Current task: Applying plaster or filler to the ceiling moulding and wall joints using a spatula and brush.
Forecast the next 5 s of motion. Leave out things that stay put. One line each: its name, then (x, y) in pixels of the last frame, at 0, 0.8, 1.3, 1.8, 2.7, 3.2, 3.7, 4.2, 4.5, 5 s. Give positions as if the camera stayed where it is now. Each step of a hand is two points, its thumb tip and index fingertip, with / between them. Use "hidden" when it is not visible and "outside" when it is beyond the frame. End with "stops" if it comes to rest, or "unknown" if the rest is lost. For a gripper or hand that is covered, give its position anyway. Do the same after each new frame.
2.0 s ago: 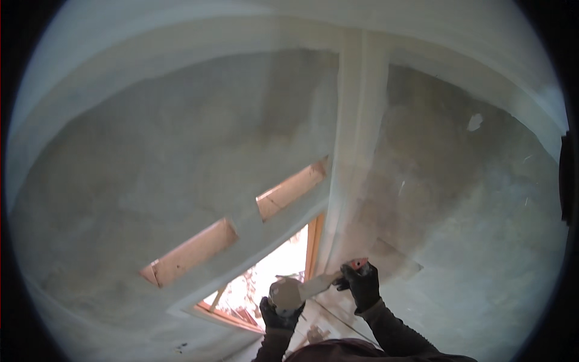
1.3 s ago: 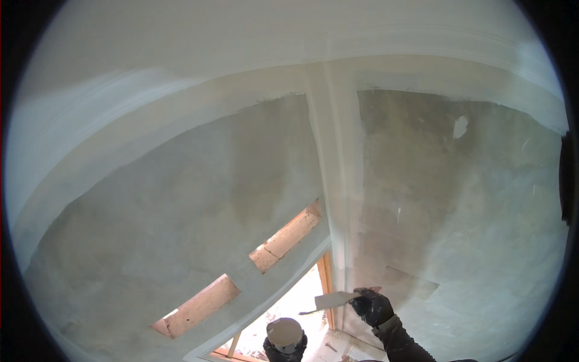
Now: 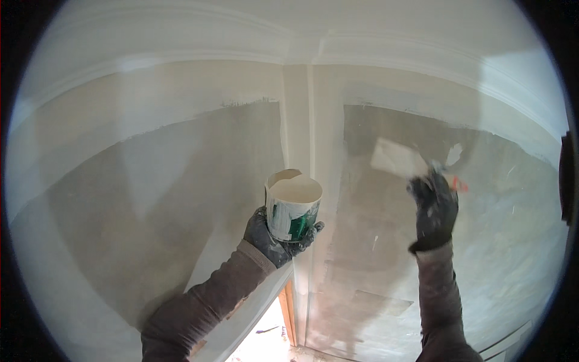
flat paint brush with red-tipped handle: (418, 168) (352, 79) (351, 79) (353, 77) (371, 81) (384, 83) (397, 100) (336, 91) (341, 95) (397, 100)
right hand: (425, 182)/(426, 168) (355, 78)/(357, 72) (352, 79)/(354, 73) (351, 76)/(353, 72) (371, 80)/(375, 75) (388, 80)/(388, 77) (382, 108)/(394, 89) (323, 105)/(322, 86) (332, 95)/(336, 85) (399, 100)/(404, 91)

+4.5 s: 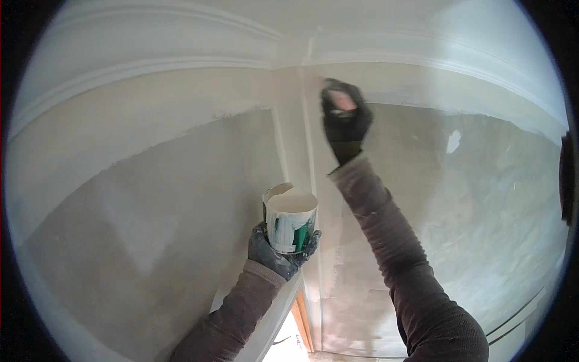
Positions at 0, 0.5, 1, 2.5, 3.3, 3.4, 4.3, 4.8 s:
flat paint brush with red-tipped handle: (333, 94) (391, 93) (357, 82) (367, 80) (405, 84) (407, 84) (382, 90) (378, 87)
right hand: (323, 95)/(326, 85) (393, 93)/(396, 84) (353, 78)/(355, 74) (368, 80)/(372, 75) (408, 83)/(411, 79) (410, 83)/(414, 80) (372, 103)/(375, 84) (376, 88)/(380, 82)

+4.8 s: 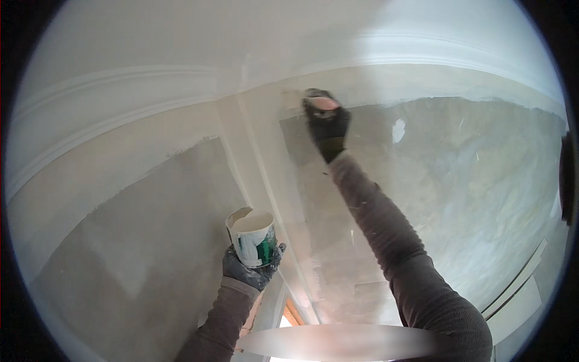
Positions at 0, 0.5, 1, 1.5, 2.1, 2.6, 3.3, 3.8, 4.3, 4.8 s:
small green and white paint can: (252, 238) (252, 244) (263, 263) (277, 298) (271, 303) (263, 306) (250, 308) (251, 303) (253, 296) (258, 299)
flat paint brush with red-tipped handle: (308, 100) (384, 103) (269, 207) (273, 266) (308, 257) (307, 271) (304, 86) (303, 75) stops
left hand: (245, 238)/(257, 229) (238, 239)/(261, 232) (267, 260)/(270, 257) (248, 303)/(270, 287) (248, 309)/(266, 295) (273, 304)/(266, 296) (240, 315)/(252, 305) (241, 315)/(255, 305) (245, 307)/(258, 297) (252, 307)/(261, 300)
right hand: (306, 101)/(309, 94) (396, 99)/(390, 95) (270, 221)/(267, 210) (274, 277)/(270, 266) (315, 241)/(313, 246) (318, 259)/(311, 262) (297, 96)/(298, 82) (294, 84)/(295, 72) stops

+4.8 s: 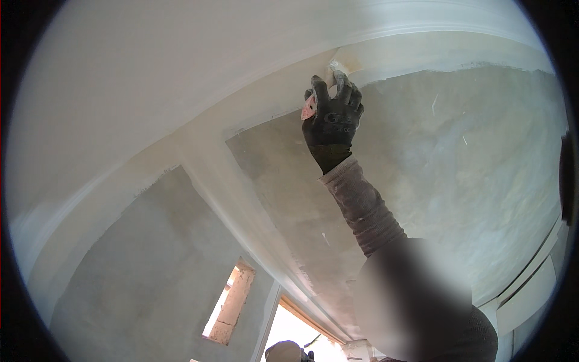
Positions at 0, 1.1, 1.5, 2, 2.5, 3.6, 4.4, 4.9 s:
small green and white paint can: (284, 352) (287, 355) (287, 357) (285, 357) (284, 358) (308, 342) outside (295, 359)
flat paint brush with red-tipped handle: (329, 83) (316, 88) (308, 88) (293, 93) (280, 99) (420, 68) (243, 124) (300, 103)
left hand: (277, 361)/(287, 352) (297, 361)/(290, 354) outside/(288, 354) outside/(288, 356) outside/(287, 357) (304, 350)/(313, 342) outside outside/(295, 360)
right hand: (312, 97)/(316, 79) (302, 109)/(305, 85) (295, 110)/(298, 87) (280, 115)/(282, 94) (266, 119)/(266, 101) (422, 73)/(423, 65) (236, 146)/(231, 124) (298, 105)/(298, 97)

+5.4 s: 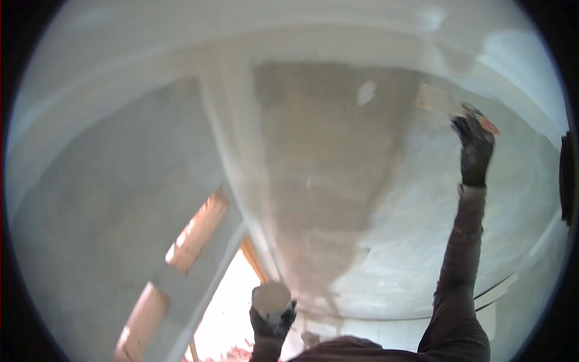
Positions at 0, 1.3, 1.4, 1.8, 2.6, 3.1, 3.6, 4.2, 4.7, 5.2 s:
small green and white paint can: (271, 301) (236, 326) (234, 325) (248, 331) (252, 341) (263, 338) (264, 341) (268, 346) (276, 335) (276, 315)
flat paint brush with red-tipped handle: (457, 110) (277, 328) (283, 328) (241, 336) (243, 335) (256, 335) (262, 334) (274, 335) (309, 324) (345, 308)
left hand: (284, 302)/(279, 291) (219, 329)/(233, 316) (216, 327)/(231, 316) (219, 328)/(233, 318) (228, 333)/(247, 321) (241, 337)/(253, 328) (242, 336)/(257, 328) (258, 339)/(268, 336) (296, 348)/(284, 327) (276, 314)/(287, 305)
right hand: (471, 120)/(467, 108) (296, 334)/(285, 334) (300, 333)/(288, 333) (255, 335)/(235, 330) (254, 339)/(241, 326) (261, 339)/(256, 332) (268, 338)/(261, 332) (275, 344)/(274, 338) (319, 315)/(314, 315) (356, 310)/(353, 307)

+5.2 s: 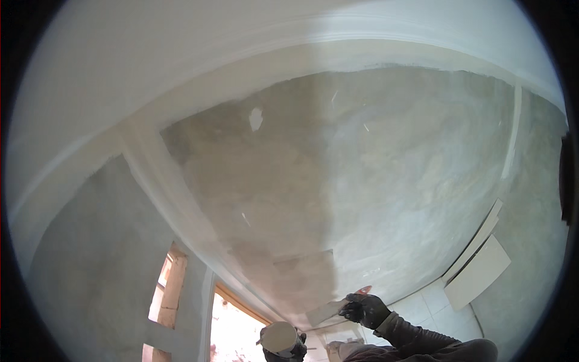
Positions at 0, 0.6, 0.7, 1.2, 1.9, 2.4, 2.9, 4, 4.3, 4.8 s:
small green and white paint can: (279, 339) (260, 321) (257, 319) hidden hidden hidden hidden hidden hidden hidden
flat paint brush with red-tipped handle: (339, 306) (353, 189) (359, 153) (356, 68) (353, 62) (352, 62) (347, 64) (321, 67) (314, 69) (284, 81)
left hand: (278, 339)/(285, 327) (259, 329)/(269, 322) (256, 328)/(266, 320) unknown
right hand: (351, 303)/(346, 302) (373, 193)/(362, 189) (377, 160)/(369, 153) (346, 78)/(353, 64) (339, 71)/(348, 57) (341, 68)/(347, 58) (333, 72)/(340, 61) (309, 81)/(314, 66) (303, 83)/(306, 68) (285, 86)/(287, 72)

